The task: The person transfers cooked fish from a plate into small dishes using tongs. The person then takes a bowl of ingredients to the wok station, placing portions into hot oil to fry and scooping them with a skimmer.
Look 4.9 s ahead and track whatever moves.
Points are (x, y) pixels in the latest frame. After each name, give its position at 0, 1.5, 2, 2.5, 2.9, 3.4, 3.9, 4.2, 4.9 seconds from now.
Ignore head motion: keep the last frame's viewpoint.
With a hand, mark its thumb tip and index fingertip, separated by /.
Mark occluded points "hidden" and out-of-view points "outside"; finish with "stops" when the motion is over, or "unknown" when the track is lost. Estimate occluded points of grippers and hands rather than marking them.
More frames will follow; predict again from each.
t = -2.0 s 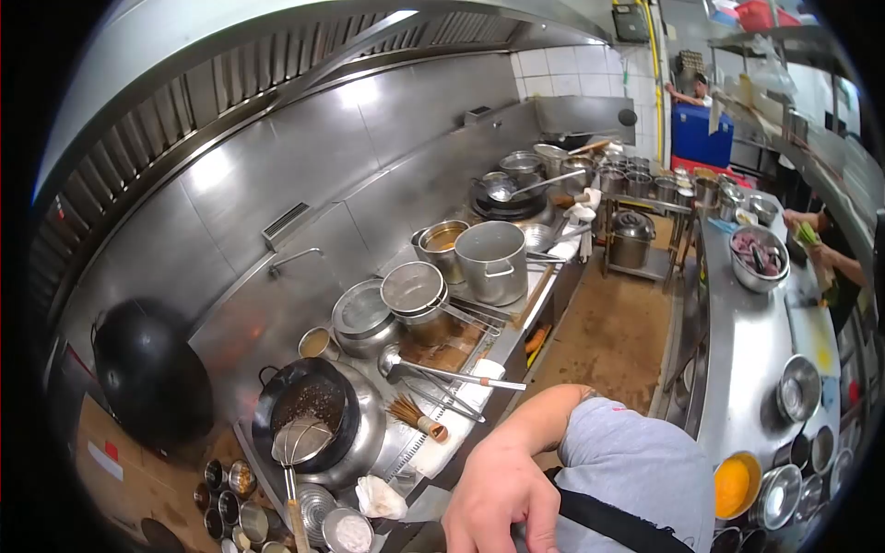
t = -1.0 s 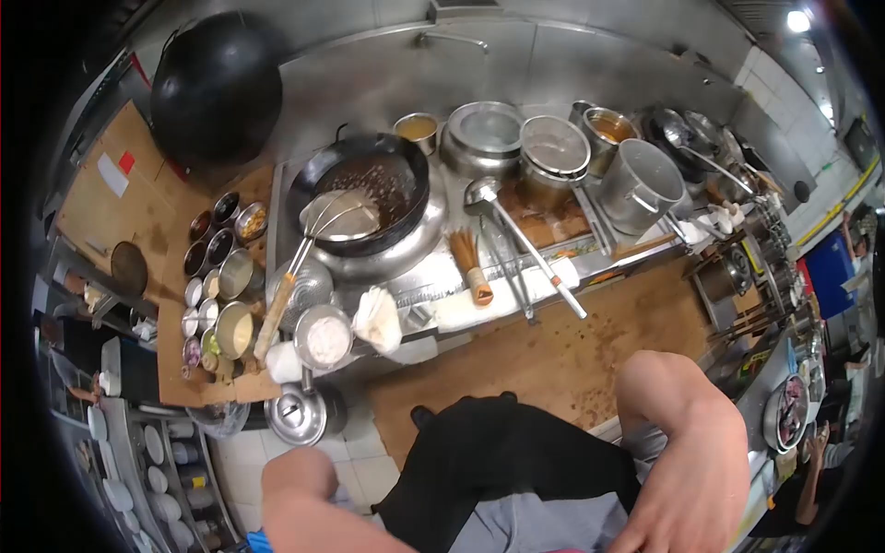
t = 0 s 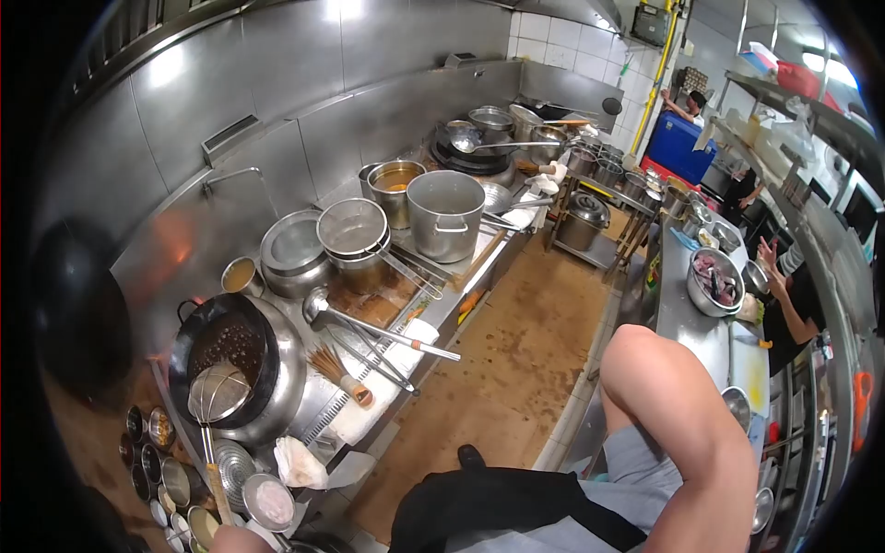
small steel bowl: (270, 502) (270, 502) (270, 502) (270, 502) (270, 502) (267, 503) (251, 502) (228, 478) (263, 483)
long metal tongs: (373, 358) (373, 358) (373, 358) (373, 358) (373, 358) (334, 379) (241, 462) (191, 398) (200, 324)
left hand: outside outside outside outside (300, 531)/(308, 531) (285, 519)/(285, 520) (268, 525)/(267, 527) (242, 503)/(240, 503) (283, 505)/(284, 511)
right hand: outside (369, 394)/(352, 400) (455, 445)/(440, 470) (387, 434)/(372, 431) (383, 379)/(390, 361) (378, 408)/(384, 396) (250, 428)/(230, 418) (206, 371)/(195, 350) (215, 317)/(216, 297)

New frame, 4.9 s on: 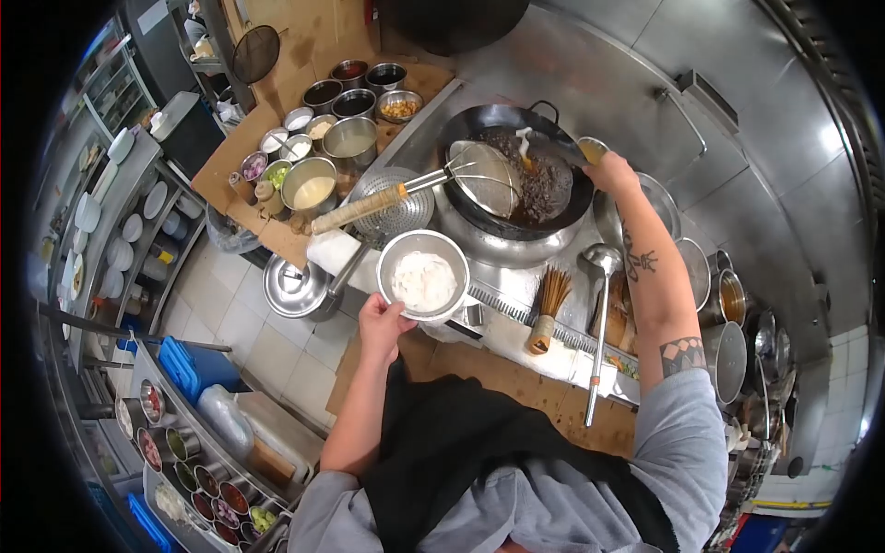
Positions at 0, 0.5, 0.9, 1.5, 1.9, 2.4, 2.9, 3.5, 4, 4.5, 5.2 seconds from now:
small steel bowl: (423, 275) (438, 264) (422, 239) (435, 209) (433, 242) (429, 231) (404, 226) (389, 221) (405, 227) (413, 239) (412, 220)
long metal tongs: (564, 148) (593, 180) (522, 230) (579, 129) (548, 149) (556, 137) (538, 194) (479, 217) (573, 186) (577, 190) (479, 228)
left hand: (402, 301)/(395, 304) (413, 289)/(406, 291) (404, 261)/(398, 263) (415, 231)/(409, 232) (410, 265)/(402, 270) (409, 256)/(401, 260) (387, 247)/(377, 252) (378, 241)/(369, 248) (389, 248)/(379, 255) (395, 257)/(386, 263) (398, 243)/(390, 250)
right hand: (587, 171)/(603, 164) (622, 201)/(639, 194) (601, 248)/(608, 208) (658, 169)/(673, 147) (576, 165)/(595, 158) (578, 167)/(598, 167) (594, 247)/(624, 234) (550, 251)/(570, 234) (614, 223)/(636, 221) (598, 228)/(622, 234) (554, 261)/(570, 242)

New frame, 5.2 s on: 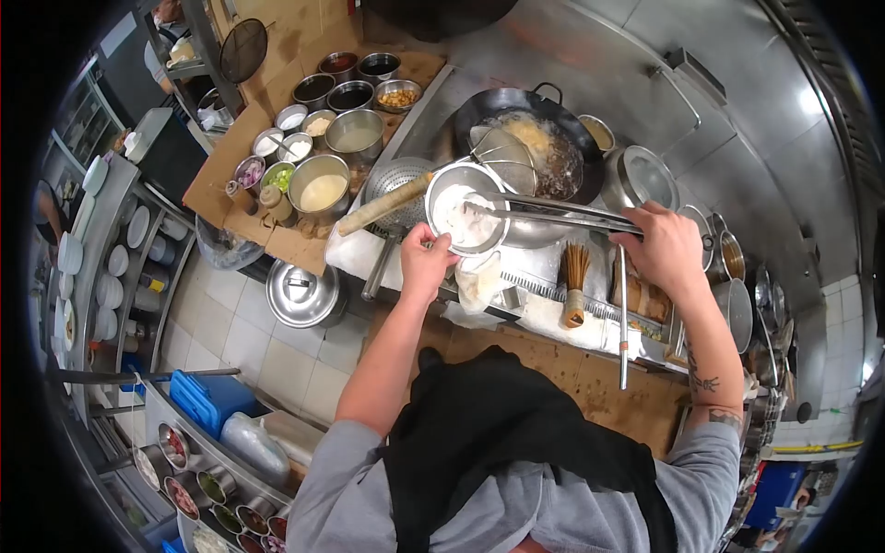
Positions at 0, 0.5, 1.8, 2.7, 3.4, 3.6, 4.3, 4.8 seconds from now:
small steel bowl: (467, 209) (500, 171) (470, 210) (478, 199) (466, 210) (475, 199) (517, 177) (531, 182)
long metal tongs: (556, 213) (649, 145) (600, 165) (604, 109) (591, 124) (576, 201) (644, 174) (666, 200)
left hand: (449, 235)/(441, 243) (479, 191)/(470, 195) (454, 230)/(446, 237) (460, 223)/(451, 229) (449, 230)/(440, 237) (457, 219)/(448, 226) (491, 190)/(482, 193) (508, 198)/(504, 198)
right hand: (623, 239)/(633, 221) (708, 195)/(720, 182) (649, 191)/(658, 169) (641, 135)/(651, 129) (635, 153)/(649, 140) (643, 213)/(641, 181) (708, 202)/(715, 184) (710, 227)/(717, 207)

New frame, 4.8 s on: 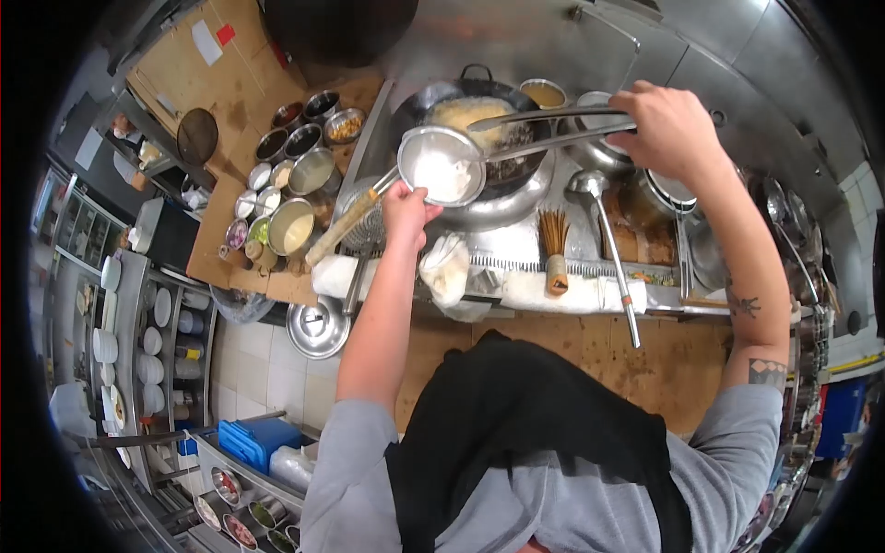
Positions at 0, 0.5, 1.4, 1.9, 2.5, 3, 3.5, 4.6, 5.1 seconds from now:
small steel bowl: (441, 166) (456, 170) (450, 218) (452, 189) (446, 194) (452, 173) (451, 159) (447, 161) (442, 163)
long metal tongs: (556, 129) (600, 125) (589, 144) (566, 154) (575, 116) (563, 142) (577, 94) (530, 131) (528, 72)
left hand: (425, 188)/(420, 190) (444, 195)/(436, 197) (428, 240)/(423, 246) (433, 211)/(426, 215) (427, 212)/(418, 217) (433, 188)/(423, 194) (435, 170)/(430, 169) (433, 179)/(425, 183) (428, 180)/(420, 186)
right hand: (623, 138)/(625, 111) (660, 147)/(664, 132) (641, 169)/(647, 149) (634, 171)/(637, 151) (604, 136)/(620, 132) (627, 152)/(626, 123) (633, 113)/(641, 103) (594, 127)/(596, 110) (577, 73)/(585, 62)

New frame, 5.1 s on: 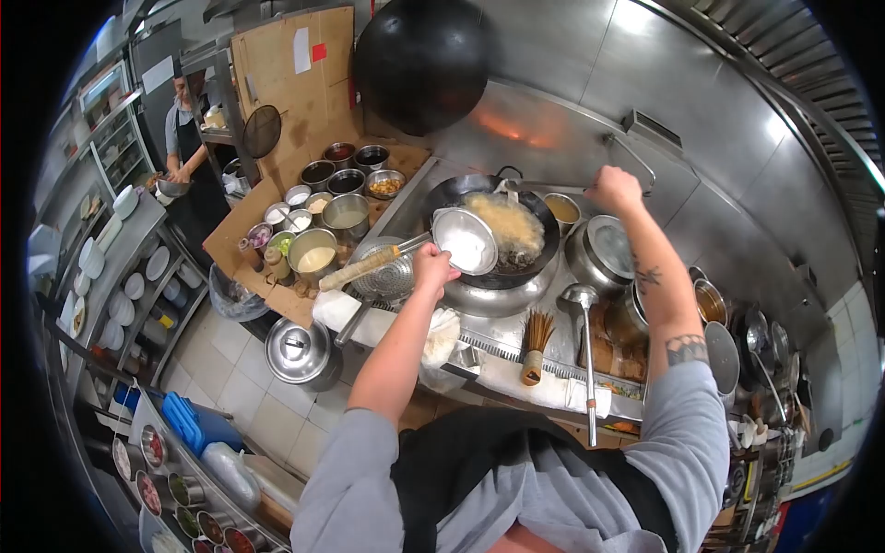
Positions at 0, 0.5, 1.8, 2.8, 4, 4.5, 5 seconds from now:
small steel bowl: (465, 242) (453, 246) (465, 252) (459, 235) (449, 242) (444, 312) (502, 402)
long metal tongs: (553, 187) (546, 172) (574, 252) (563, 179) (527, 236) (575, 313) (566, 359)
left hand: (449, 253)/(442, 256) (438, 258)/(431, 260) (444, 261)/(437, 264) (443, 249)/(437, 251) (433, 253)/(428, 250) (412, 328)/(409, 329) (466, 405)/(462, 405)
right hand: (591, 195)/(600, 187) (573, 192)/(587, 181) (601, 272)/(617, 269) (602, 202)/(613, 192) (573, 270)/(584, 259) (572, 354)/(583, 355) (568, 399)/(582, 401)

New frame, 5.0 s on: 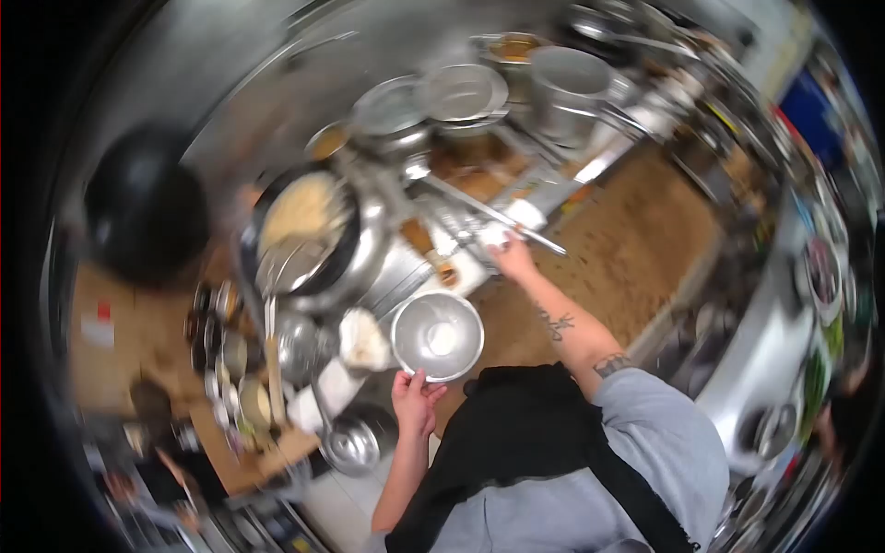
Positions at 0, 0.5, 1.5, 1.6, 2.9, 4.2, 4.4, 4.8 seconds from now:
small steel bowl: (437, 336) (688, 347) (743, 457) (743, 457) hidden hidden hidden hidden
left hand: (419, 371)/(417, 375) (659, 346)/(656, 347) unknown
right hand: (493, 252)/(507, 237) (603, 379)/(605, 377) (628, 441)/(624, 445) (603, 450)/(600, 453) (411, 491)/(409, 484) (508, 361)/(507, 362) (525, 358)/(526, 362) (488, 380)/(478, 377)

